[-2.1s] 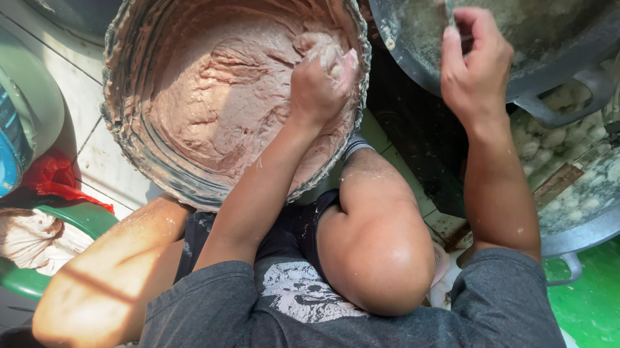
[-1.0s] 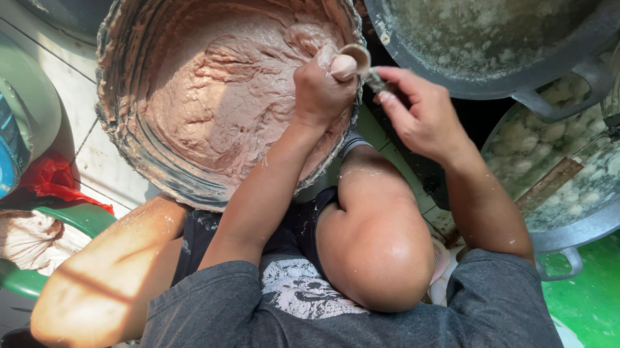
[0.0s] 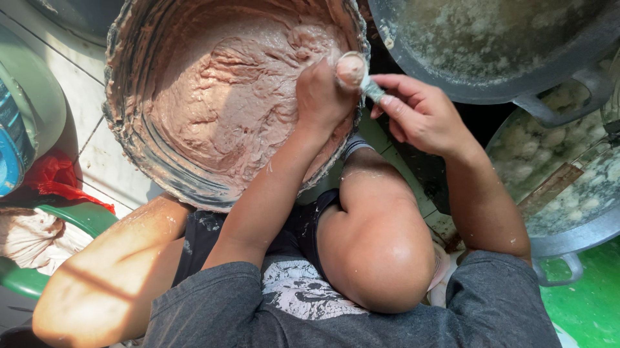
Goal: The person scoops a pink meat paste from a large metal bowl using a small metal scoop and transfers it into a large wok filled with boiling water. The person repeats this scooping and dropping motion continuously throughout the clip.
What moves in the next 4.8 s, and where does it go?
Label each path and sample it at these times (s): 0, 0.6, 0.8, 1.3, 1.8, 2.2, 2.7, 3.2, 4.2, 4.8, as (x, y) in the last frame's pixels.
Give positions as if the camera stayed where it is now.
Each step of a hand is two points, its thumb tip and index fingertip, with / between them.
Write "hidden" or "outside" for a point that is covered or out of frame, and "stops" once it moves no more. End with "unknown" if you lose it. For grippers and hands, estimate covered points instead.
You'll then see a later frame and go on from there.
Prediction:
small metal scoop: (363, 80) (365, 74) (364, 75) (420, 17) (362, 78) (403, 42) (369, 64) (391, 53) (360, 86) (417, 40)
left hand: (357, 70)/(342, 66) (358, 70)/(345, 68) (357, 73)/(332, 62) (344, 58)/(334, 64) (354, 73)/(332, 65) (345, 76)/(330, 81) (333, 81)/(305, 77) (343, 76)/(332, 78) (353, 82)/(342, 79) (349, 77)/(334, 83)
right hand: (383, 101)/(370, 82) (384, 92)/(371, 70) (384, 92)/(366, 81) (429, 49)/(429, 27) (381, 104)/(371, 82) (414, 74)/(411, 50) (387, 93)/(377, 71) (406, 81)/(405, 64) (379, 108)/(372, 83) (423, 68)/(425, 43)

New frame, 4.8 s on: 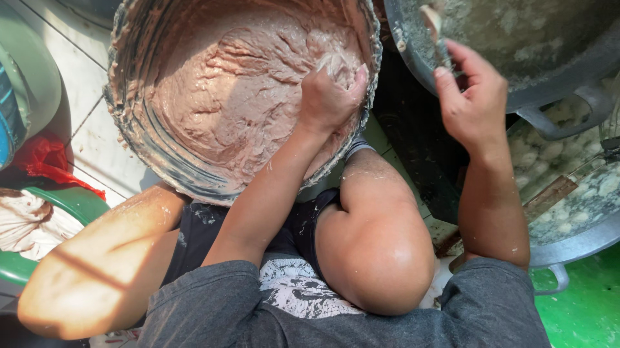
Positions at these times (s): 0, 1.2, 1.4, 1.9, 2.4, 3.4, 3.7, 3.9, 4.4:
small metal scoop: (436, 37) (375, 76) (377, 79) (387, 76) (420, 42) (439, 18) (417, 55) (387, 77) (431, 38)
left hand: (363, 70)/(347, 74) (372, 67)/(360, 65) (366, 71)/(351, 64) (366, 77)/(351, 76) (364, 74)/(348, 71) (336, 81)/(316, 70) (368, 68)/(351, 75) (371, 72)/(356, 69) (368, 66)/(348, 68)
right hand: (439, 66)/(443, 40) (393, 100)/(388, 78) (394, 102)/(384, 84) (404, 102)/(398, 79) (431, 70)/(435, 43) (448, 49)/(456, 27) (430, 82)/(428, 70) (405, 104)/(400, 81) (438, 61)/(442, 38)

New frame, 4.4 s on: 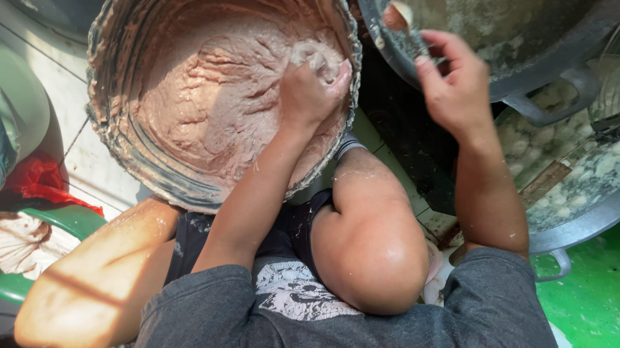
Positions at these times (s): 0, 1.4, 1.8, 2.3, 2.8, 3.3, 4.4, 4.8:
small metal scoop: (408, 30) (349, 80) (421, 13) (356, 72) (436, 8) (358, 78) (408, 25) (354, 78)
left hand: (347, 63)/(328, 67) (350, 71)/(338, 65) (346, 61)/(333, 62) (346, 68)/(333, 59) (339, 54)/(331, 61) (353, 65)/(335, 63) (345, 67)/(335, 64) (355, 72)/(342, 65)
right hand: (417, 53)/(419, 29) (365, 98)/(354, 75) (426, 36)/(434, 4) (376, 96)/(363, 76) (433, 26)/(436, 11) (378, 99)/(367, 85) (416, 48)/(419, 27) (371, 97)/(363, 73)

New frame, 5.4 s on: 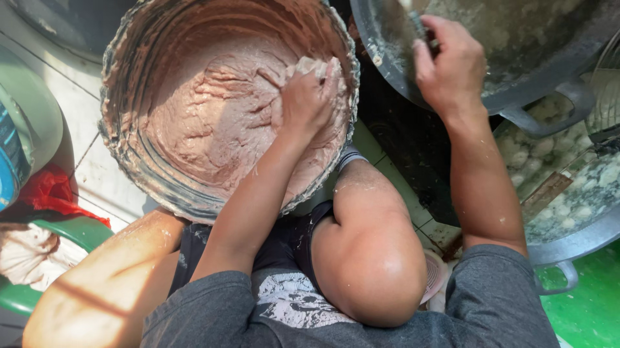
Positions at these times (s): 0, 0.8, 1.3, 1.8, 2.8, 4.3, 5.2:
small metal scoop: (414, 17) (379, 84) (355, 97) (420, 60) (471, 50) (428, 56) (422, 53)
left hand: (339, 67)/(330, 79) (343, 79)/(324, 74) (349, 94)/(338, 92) (344, 92)/(330, 92) (209, 171)/(204, 176) (341, 96)/(332, 94) (340, 100)/(330, 96)
right hand: (421, 39)/(426, 17) (396, 107)/(388, 91) (373, 119)/(365, 99) (426, 79)/(429, 62) (467, 87)/(477, 54) (427, 81)/(429, 61) (425, 76)/(425, 54)

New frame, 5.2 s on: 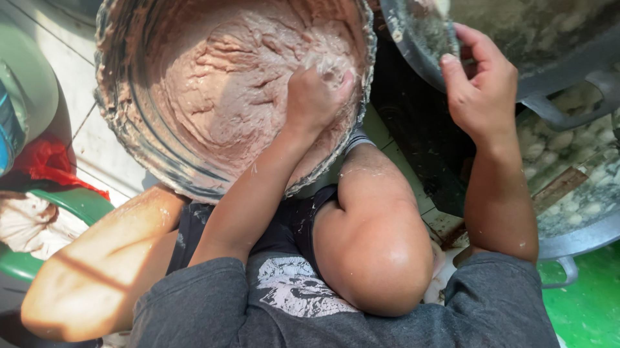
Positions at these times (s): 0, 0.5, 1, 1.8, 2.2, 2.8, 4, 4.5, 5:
small metal scoop: (448, 23) (361, 86) outside (380, 75) (437, 40) (430, 47) (398, 72) (383, 63) (466, 1)
left hand: (352, 75)/(341, 71) (348, 74)/(345, 63) (347, 59)/(324, 64) (361, 69)/(343, 64) (360, 65)/(346, 65) (358, 70)/(343, 65) (359, 78)/(345, 74) (335, 86)/(287, 63) (358, 75)/(336, 74)
right hand: (447, 51)/(450, 25) (381, 108)/(364, 91) (438, 18)/outside (401, 99)/(391, 87) (440, 71)/(440, 56) (439, 77)/(441, 53) (415, 100)/(408, 77) (400, 92)/(390, 73) (466, 24)/(473, 5)

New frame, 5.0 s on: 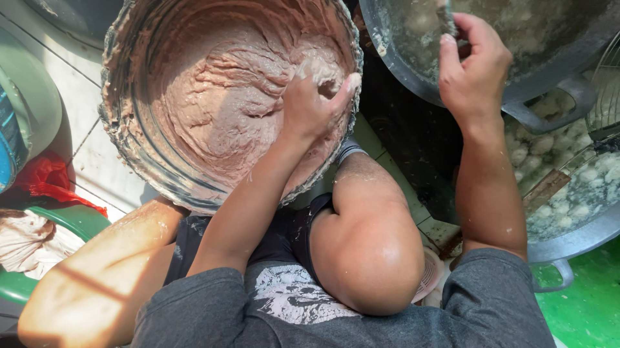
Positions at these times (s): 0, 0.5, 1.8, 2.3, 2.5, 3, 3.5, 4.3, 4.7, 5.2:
small metal scoop: (446, 15) (361, 87) (469, 19) (471, 54) (463, 56) (442, 59) (421, 63) (390, 54) (440, 22) (368, 75)
left hand: (350, 83)/(330, 83) (359, 79)/(349, 73) (133, 46)/(135, 47) (355, 62)/(336, 59) unknown
right hand: (447, 35)/(452, 17) (382, 108)/(372, 95) (459, 52)/(467, 27) (462, 88)/(473, 65) (454, 99)/(462, 80) (448, 100)/(455, 80) (424, 95)/(427, 71) (401, 80)/(396, 61) (430, 41)/(430, 26) (387, 94)/(377, 75)

